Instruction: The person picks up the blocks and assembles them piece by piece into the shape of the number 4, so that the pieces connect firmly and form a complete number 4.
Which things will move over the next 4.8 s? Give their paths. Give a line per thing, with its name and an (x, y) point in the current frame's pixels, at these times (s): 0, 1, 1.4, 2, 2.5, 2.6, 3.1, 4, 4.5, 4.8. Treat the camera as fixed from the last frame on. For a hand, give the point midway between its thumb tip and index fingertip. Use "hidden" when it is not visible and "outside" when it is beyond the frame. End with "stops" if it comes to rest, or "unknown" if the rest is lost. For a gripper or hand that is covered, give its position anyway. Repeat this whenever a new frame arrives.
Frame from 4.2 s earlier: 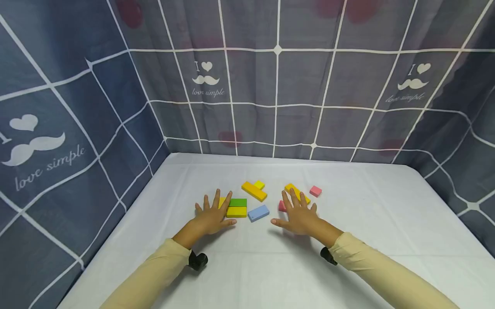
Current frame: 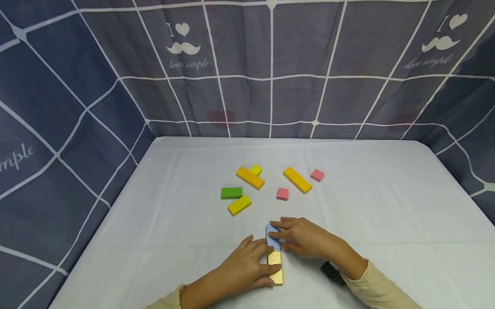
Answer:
small pink square block: (282, 194) (282, 194) (282, 194) (282, 194) (282, 194) (282, 194) (283, 195) (280, 204) (277, 207) (275, 210)
right hand: (275, 244) (275, 243) (274, 240) (272, 223) (275, 204) (276, 201) (280, 200) (281, 210) (281, 215) (279, 218)

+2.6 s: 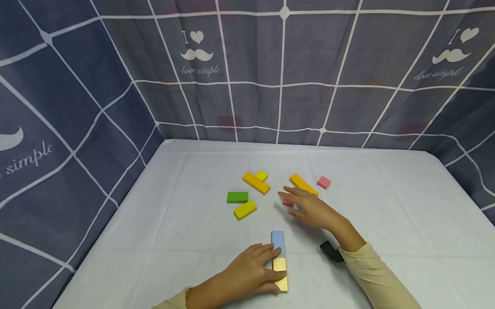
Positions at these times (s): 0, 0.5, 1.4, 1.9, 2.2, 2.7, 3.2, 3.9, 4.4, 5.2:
small pink square block: (288, 201) (289, 200) (286, 210) (283, 213) (281, 215) (280, 218) (278, 222) stops
right hand: (282, 206) (286, 205) (287, 215) (287, 220) (285, 223) (283, 227) (282, 230) (281, 232) stops

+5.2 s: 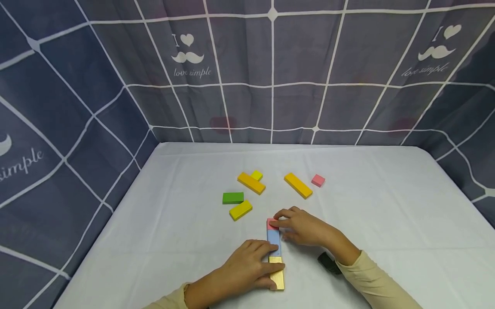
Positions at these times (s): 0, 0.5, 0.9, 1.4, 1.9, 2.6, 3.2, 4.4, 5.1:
left hand: (279, 282) (279, 269) (277, 265) (276, 266) unknown
right hand: (276, 233) (275, 233) (277, 229) (279, 230) (278, 224) (280, 200) (256, 202) (252, 210) (250, 209)

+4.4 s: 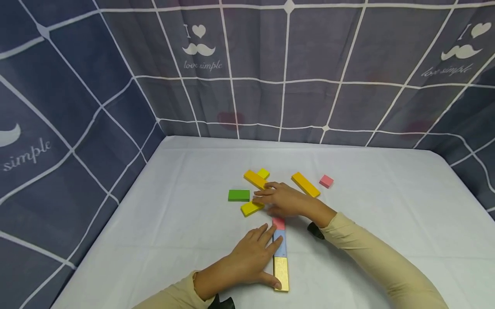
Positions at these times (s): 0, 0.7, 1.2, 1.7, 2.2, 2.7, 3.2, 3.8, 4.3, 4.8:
yellow rectangular block: (252, 207) (254, 206) (263, 207) (274, 206) (297, 212) (299, 221) stops
right hand: (259, 209) (257, 208) (266, 208) (278, 207) (303, 215) (304, 226) (303, 228) (304, 235) stops

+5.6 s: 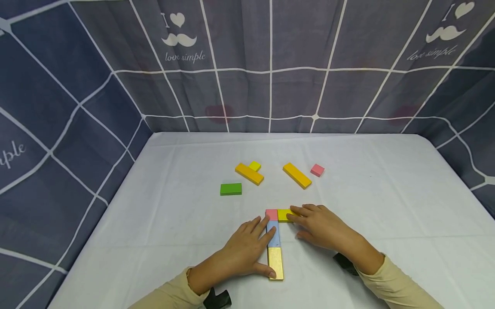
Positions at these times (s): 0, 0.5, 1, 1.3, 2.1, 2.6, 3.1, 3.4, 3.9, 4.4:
right hand: (292, 229) (291, 229) (292, 224) (296, 207) (302, 179) (300, 179) (298, 178) (294, 180) (289, 182) (288, 183)

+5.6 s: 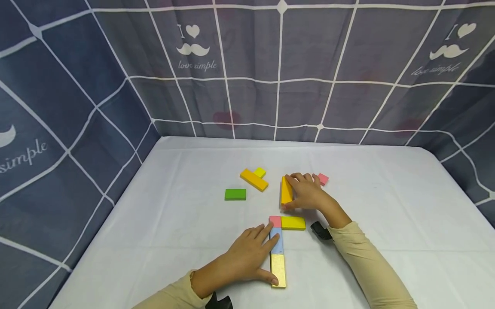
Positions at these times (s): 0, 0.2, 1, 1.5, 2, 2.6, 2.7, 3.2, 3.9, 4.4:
long orange-yellow block: (287, 192) (282, 195) (278, 199) stops
right hand: (283, 193) (278, 197) (275, 205) (273, 206) (272, 208) (277, 225) (275, 231) (275, 241) unknown

